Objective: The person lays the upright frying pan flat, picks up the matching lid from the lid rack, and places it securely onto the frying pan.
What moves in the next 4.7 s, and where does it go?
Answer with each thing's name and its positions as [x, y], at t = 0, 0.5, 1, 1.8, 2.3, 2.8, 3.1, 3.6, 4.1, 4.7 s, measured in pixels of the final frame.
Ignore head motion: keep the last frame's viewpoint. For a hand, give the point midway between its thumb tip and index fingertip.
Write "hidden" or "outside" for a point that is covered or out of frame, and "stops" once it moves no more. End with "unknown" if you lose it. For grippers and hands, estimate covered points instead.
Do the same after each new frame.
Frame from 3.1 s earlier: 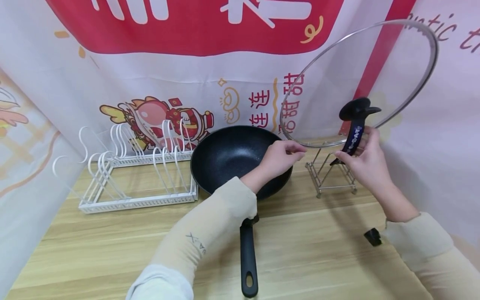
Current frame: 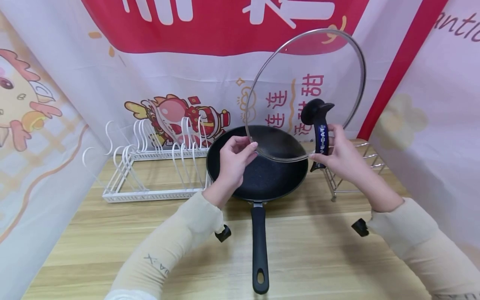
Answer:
glass pan lid with black handle: [306, 97] [297, 100] [283, 104] [268, 113] [262, 119] [260, 125] [259, 127] [258, 132] [260, 135] [261, 138]
left hand: [250, 141] [245, 142] [236, 147] [230, 156] [226, 161] [225, 164] [225, 165] [227, 168] stops
right hand: [313, 142] [308, 139] [296, 136] [284, 128] [278, 130] [276, 129] stops

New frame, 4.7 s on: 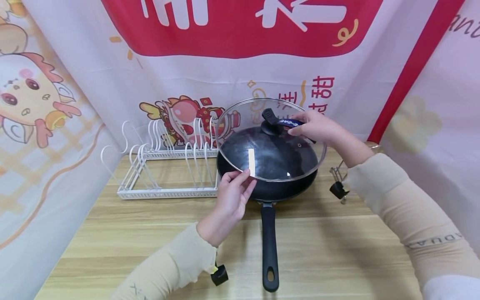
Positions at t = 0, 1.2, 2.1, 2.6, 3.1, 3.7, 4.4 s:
glass pan lid with black handle: [271, 139] [270, 141] [268, 147] [267, 150] [266, 153] [266, 155] [266, 157]
left hand: [241, 170] [226, 164] [226, 170] [225, 173] [225, 176] [224, 178] [224, 180]
right hand: [284, 128] [282, 129] [279, 135] [277, 138] [276, 141] stops

